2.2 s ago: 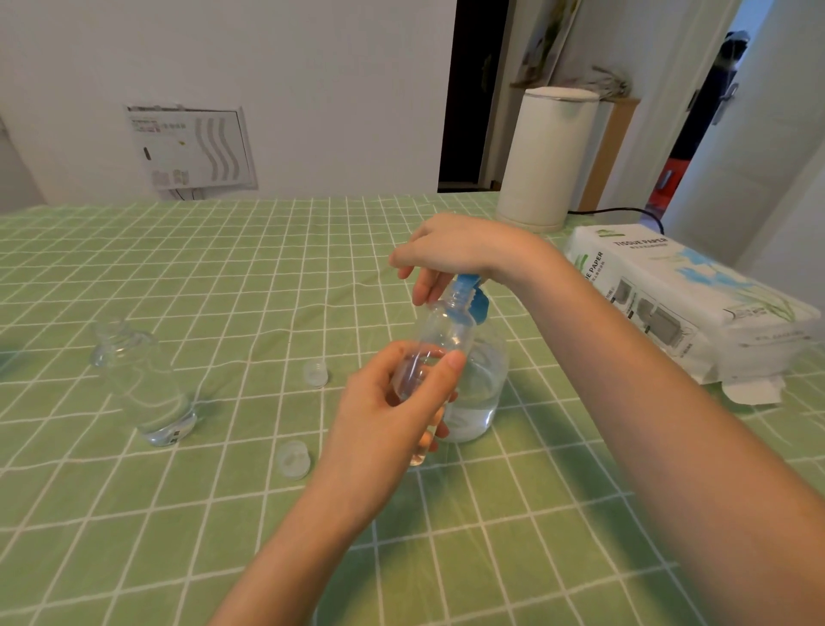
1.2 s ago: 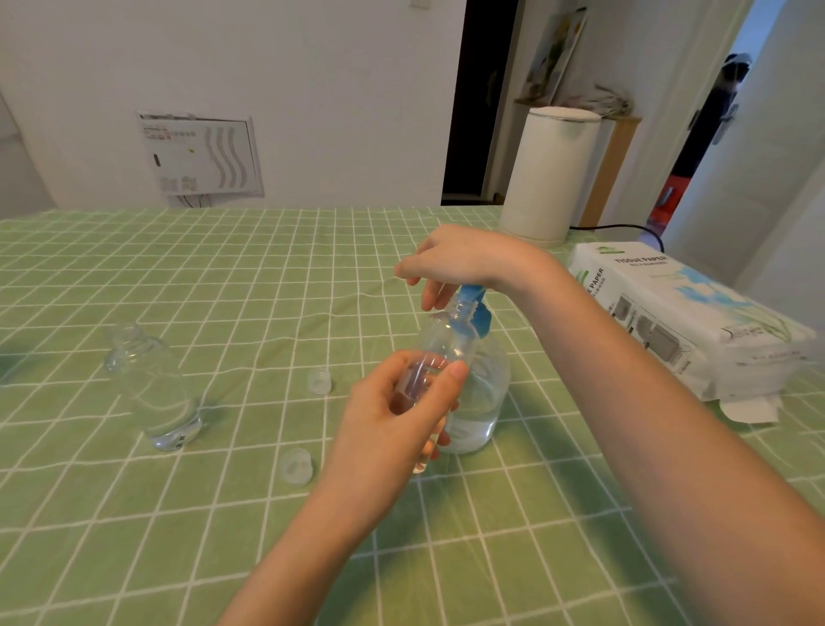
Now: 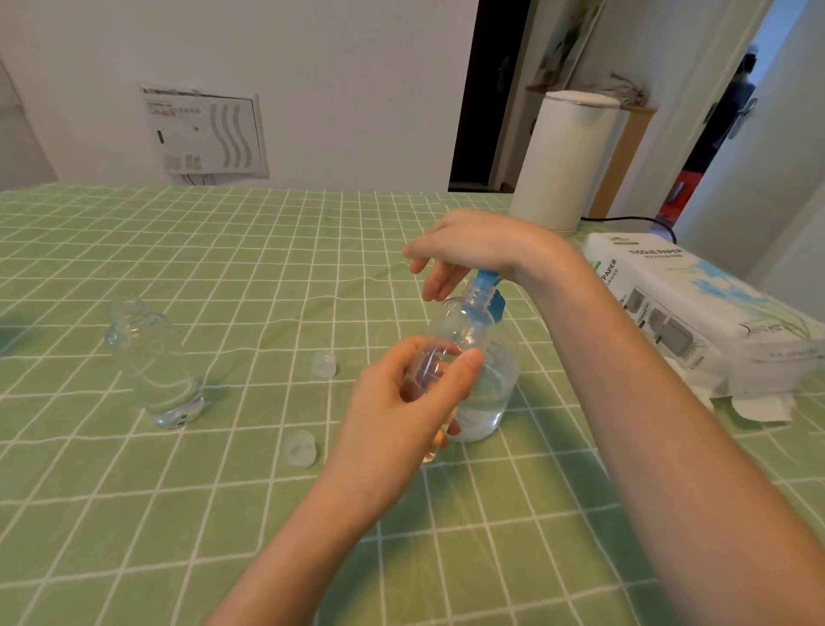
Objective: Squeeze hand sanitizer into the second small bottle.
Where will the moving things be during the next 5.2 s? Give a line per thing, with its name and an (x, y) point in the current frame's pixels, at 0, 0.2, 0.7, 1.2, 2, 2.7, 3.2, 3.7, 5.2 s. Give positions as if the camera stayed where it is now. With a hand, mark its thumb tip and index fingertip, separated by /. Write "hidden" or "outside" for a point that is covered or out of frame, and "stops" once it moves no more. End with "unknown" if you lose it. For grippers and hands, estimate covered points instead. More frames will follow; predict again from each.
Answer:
right hand: (403, 253)/(409, 276) (405, 266)/(411, 289) (403, 248)/(416, 258) (405, 267)/(412, 286) (402, 259)/(411, 274) (404, 252)/(416, 262) (404, 266)/(412, 275) (406, 246)/(415, 258) (407, 270)/(408, 286)

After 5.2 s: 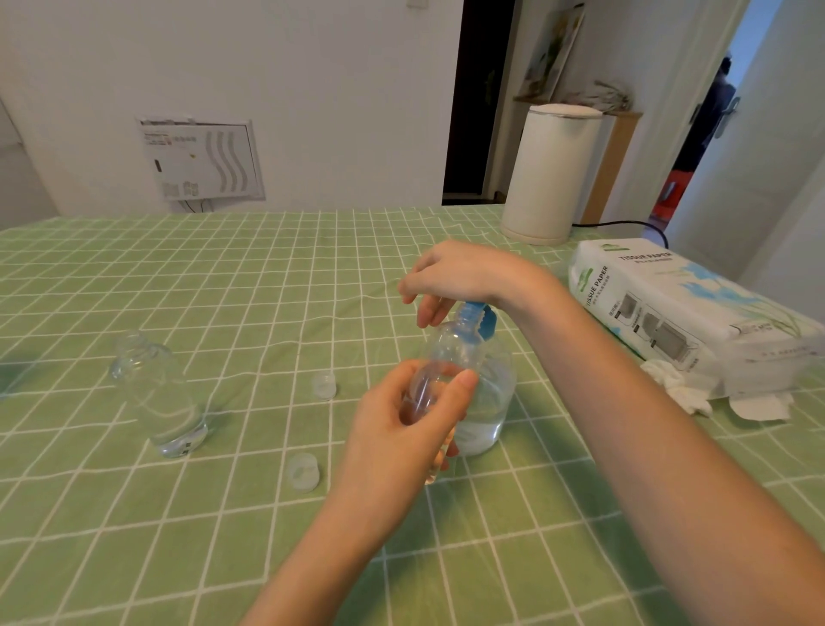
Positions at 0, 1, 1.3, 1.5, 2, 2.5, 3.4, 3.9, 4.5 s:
right hand: (400, 290)/(403, 304) (399, 288)/(406, 305) (398, 283)/(405, 299) (395, 270)/(407, 279) (400, 277)/(408, 294) (401, 282)/(406, 296) (396, 284)/(404, 304) (399, 269)/(404, 285) (401, 281)/(403, 300)

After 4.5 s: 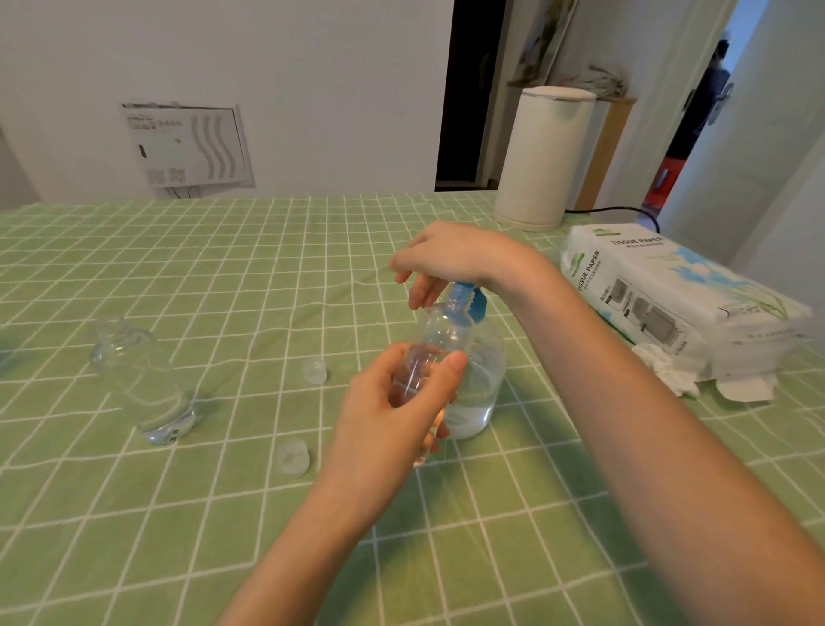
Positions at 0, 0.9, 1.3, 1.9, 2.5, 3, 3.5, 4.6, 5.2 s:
left hand: (470, 360)/(467, 366) (471, 354)/(475, 348) (471, 358)/(470, 364) (471, 353)/(473, 353) (468, 357)/(468, 363) (470, 356)/(472, 355) (471, 361)/(472, 364) stops
right hand: (391, 265)/(394, 284) (388, 239)/(402, 269) (395, 254)/(404, 279) (393, 248)/(404, 265) (391, 258)/(401, 266) (389, 251)/(401, 264) (391, 262)/(402, 271) stops

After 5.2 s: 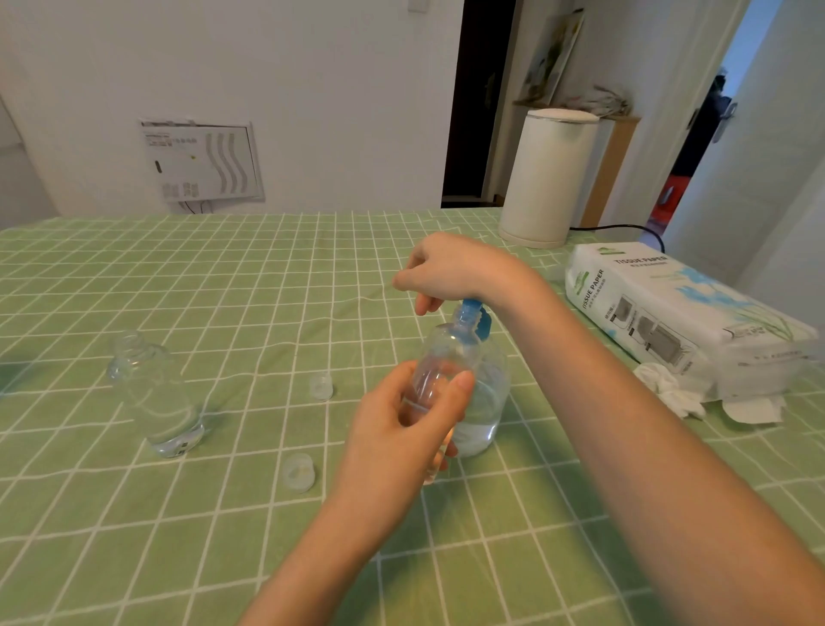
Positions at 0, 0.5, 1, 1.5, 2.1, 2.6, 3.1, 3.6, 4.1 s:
right hand: (396, 276)/(406, 286) (393, 265)/(403, 273) (394, 266)/(405, 275) (390, 271)/(404, 280) (392, 271)/(404, 279) (394, 278)/(406, 288) (397, 260)/(405, 271) (403, 277)/(405, 291) (405, 248)/(403, 259)

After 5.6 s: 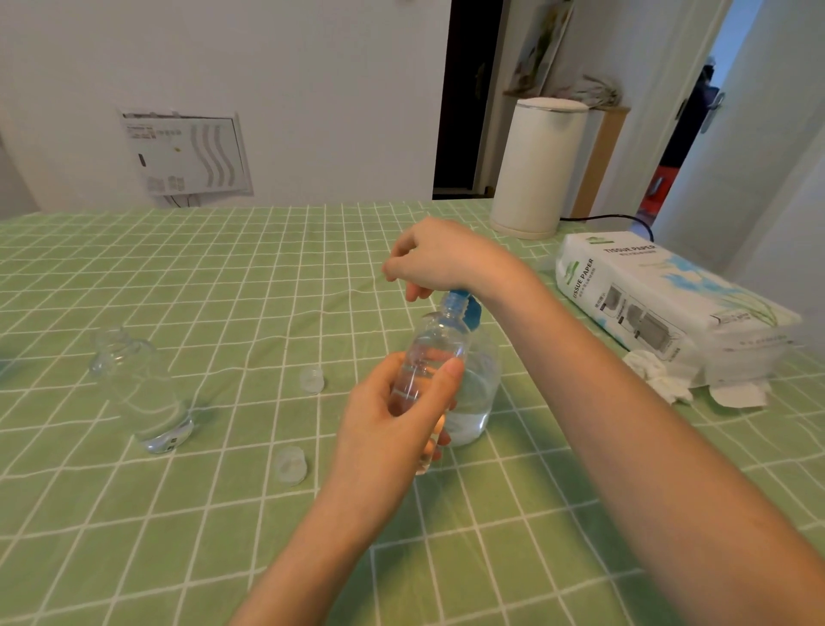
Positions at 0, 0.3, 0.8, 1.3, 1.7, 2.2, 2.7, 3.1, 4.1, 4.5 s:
right hand: (386, 265)/(388, 277) (387, 248)/(392, 259) (388, 272)/(397, 278) (387, 256)/(395, 266) (384, 270)/(397, 278) (388, 250)/(397, 259) (387, 267)/(396, 271) (382, 255)/(393, 260) (382, 255)/(388, 262) (382, 264)/(390, 269)

